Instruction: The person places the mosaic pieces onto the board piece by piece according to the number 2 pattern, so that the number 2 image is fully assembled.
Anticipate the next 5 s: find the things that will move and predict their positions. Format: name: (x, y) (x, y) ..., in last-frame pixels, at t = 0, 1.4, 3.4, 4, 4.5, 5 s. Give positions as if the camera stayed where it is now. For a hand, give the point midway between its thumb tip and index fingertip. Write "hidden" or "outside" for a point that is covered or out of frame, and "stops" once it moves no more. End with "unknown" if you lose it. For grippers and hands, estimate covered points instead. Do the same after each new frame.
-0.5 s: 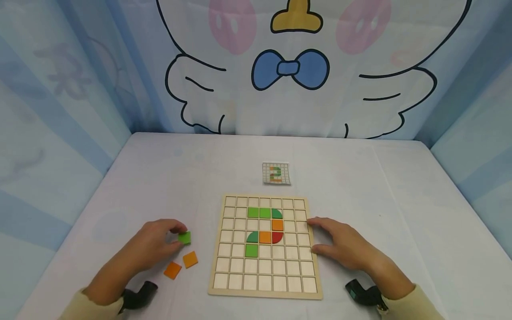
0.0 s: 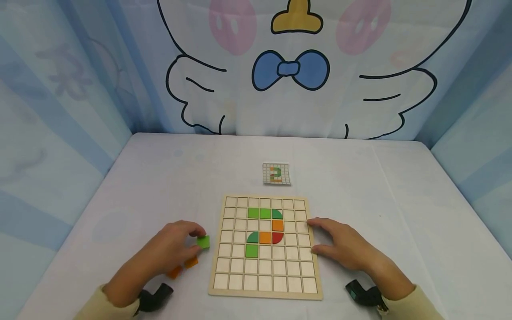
green square tile: (203, 243) (248, 266) (252, 266) stops
left hand: (207, 243) (248, 265) (200, 250) (182, 261) (179, 266) (177, 268)

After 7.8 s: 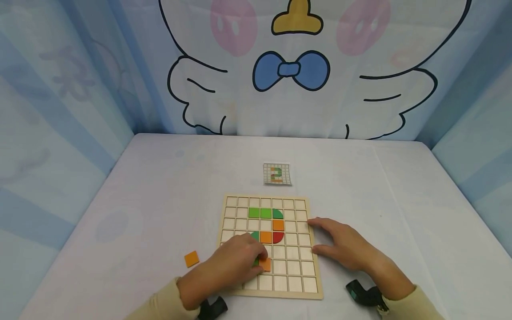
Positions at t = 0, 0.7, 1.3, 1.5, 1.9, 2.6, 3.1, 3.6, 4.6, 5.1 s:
orange square tile: (191, 259) (191, 259) (191, 259) (191, 259) (191, 259) (192, 258) (192, 254) (212, 250) (260, 257) (271, 259)
left hand: (266, 265) (267, 266) (237, 248) (224, 245) (205, 250) (198, 257) (197, 255) (216, 250) (263, 258) (273, 258)

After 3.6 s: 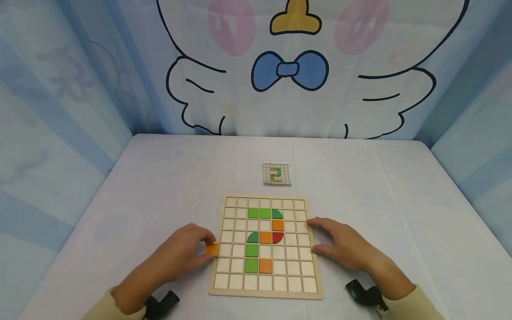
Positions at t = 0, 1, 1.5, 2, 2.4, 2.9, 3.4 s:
orange square tile: (211, 251) (259, 257) (270, 259) (276, 263) (278, 266) stops
left hand: (216, 250) (262, 258) (272, 259) (279, 262) (281, 264) stops

